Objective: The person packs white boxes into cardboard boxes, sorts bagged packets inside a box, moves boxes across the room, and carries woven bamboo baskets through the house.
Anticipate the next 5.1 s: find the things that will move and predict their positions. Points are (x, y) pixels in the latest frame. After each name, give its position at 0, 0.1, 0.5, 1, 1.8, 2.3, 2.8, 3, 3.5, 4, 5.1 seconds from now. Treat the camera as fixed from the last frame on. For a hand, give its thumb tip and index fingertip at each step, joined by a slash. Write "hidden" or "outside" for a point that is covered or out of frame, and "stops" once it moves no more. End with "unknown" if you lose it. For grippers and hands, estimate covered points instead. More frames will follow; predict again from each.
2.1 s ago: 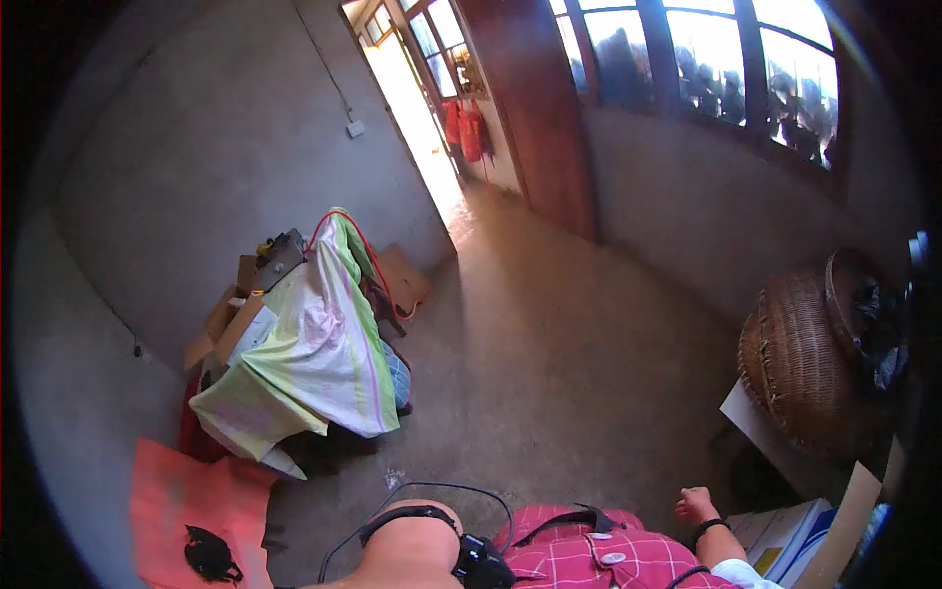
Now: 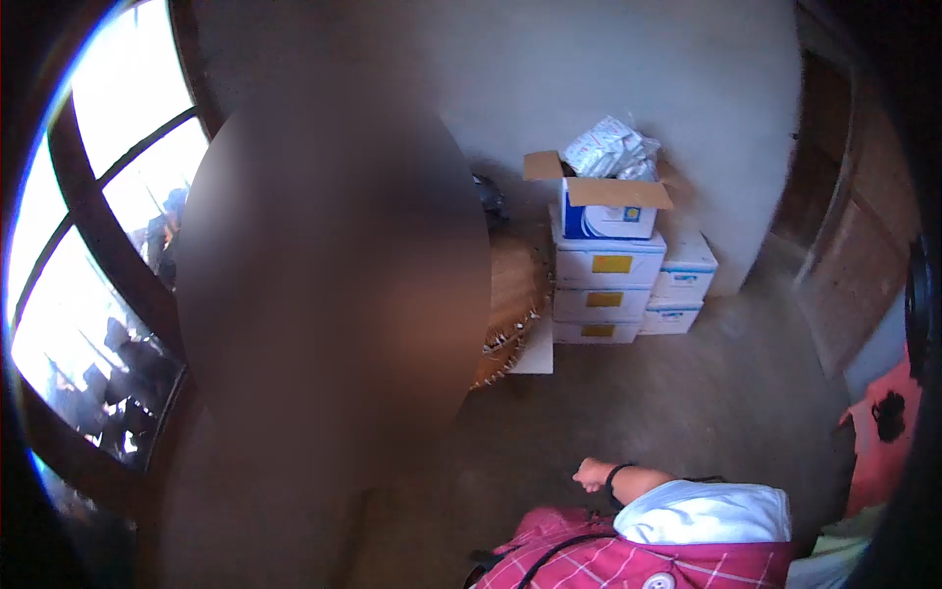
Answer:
black plastic bag: (490, 200) (490, 200) (490, 200) (490, 200) (478, 153) (551, 196) (561, 311) (594, 353) (583, 364) hidden hidden
round bamboo sieve: (418, 237) (418, 237) (418, 237) (418, 237) (418, 237) (418, 237) (418, 237) (420, 231) (418, 200) (519, 163) (625, 338)

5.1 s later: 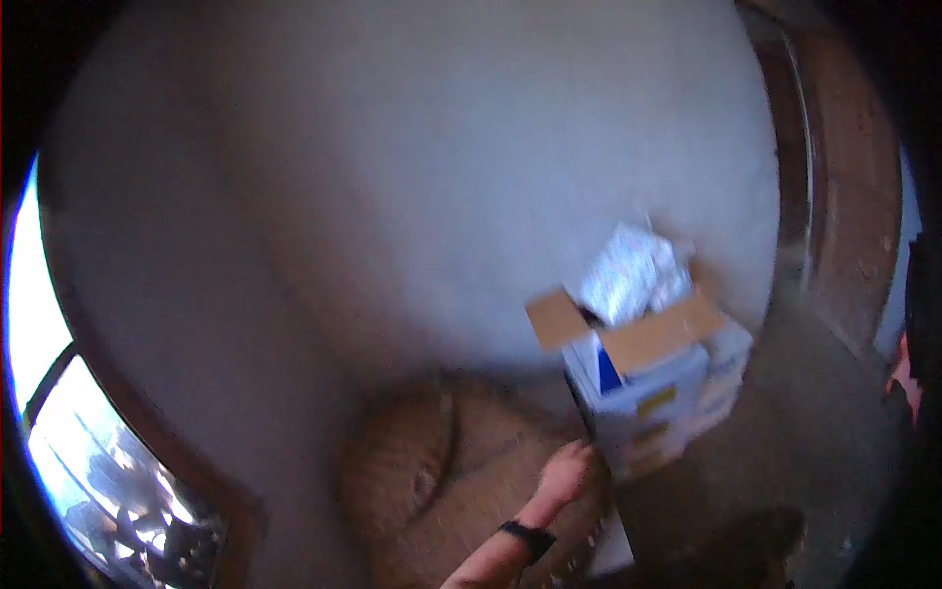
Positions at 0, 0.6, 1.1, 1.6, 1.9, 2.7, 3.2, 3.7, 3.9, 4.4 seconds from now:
black plastic bag: hidden hidden hidden hidden hidden (799, 527) (775, 501) (776, 502) (768, 517) (774, 515)
round bamboo sieve: (743, 552) (770, 532) (783, 534) (795, 536) (801, 537) (641, 498) (691, 526) (709, 533) (693, 537) (696, 543)
small woven bamboo tray: (397, 459) (397, 459) (397, 459) (397, 459) (397, 459) (397, 459) (400, 456) (418, 427) (415, 424) (343, 423)
thin wooden stick: (493, 455) (533, 402) (629, 441) (746, 480) (810, 496) (716, 464) (767, 473) (753, 509) (756, 507) (759, 504)
left hand: (594, 477)/(595, 455) (500, 452)/(496, 451) unknown
right hand: (756, 529)/(754, 524) (736, 518)/(735, 513) unknown

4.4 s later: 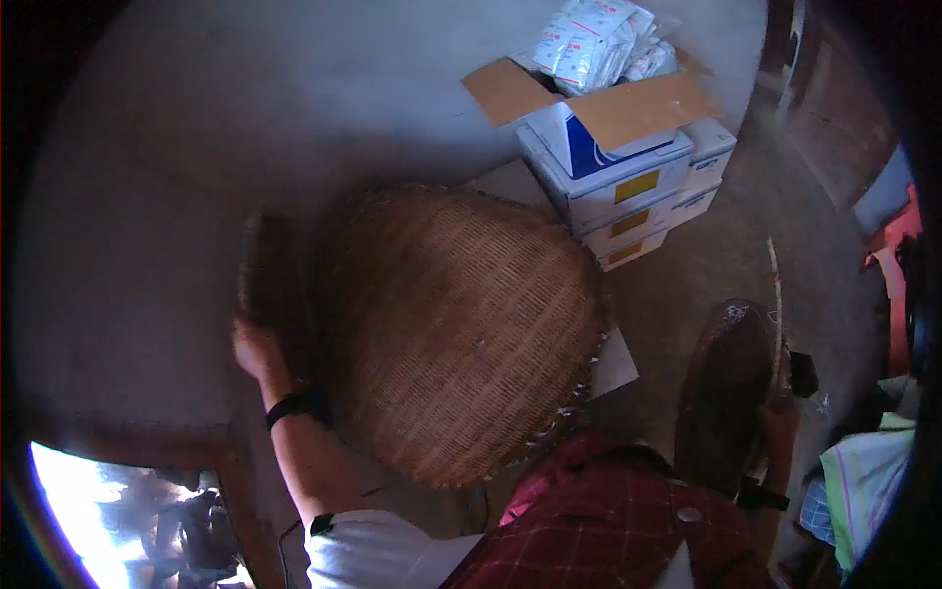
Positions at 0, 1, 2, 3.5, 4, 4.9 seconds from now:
black plastic bag: (801, 373) hidden outside (765, 64) outside hidden
round bamboo sieve: (727, 395) (852, 286) (457, 484) (473, 51) outside outside
small woven bamboo tray: (274, 294) (245, 528) hidden hidden hidden hidden
thin wooden stick: (777, 346) hidden outside (718, 61) outside (760, 2)
left hand: (258, 329)/(243, 315) (323, 393)/(313, 359) (264, 339)/(293, 311) (366, 185)/(385, 177) (445, 104)/(452, 102) (522, 125)/(543, 136)

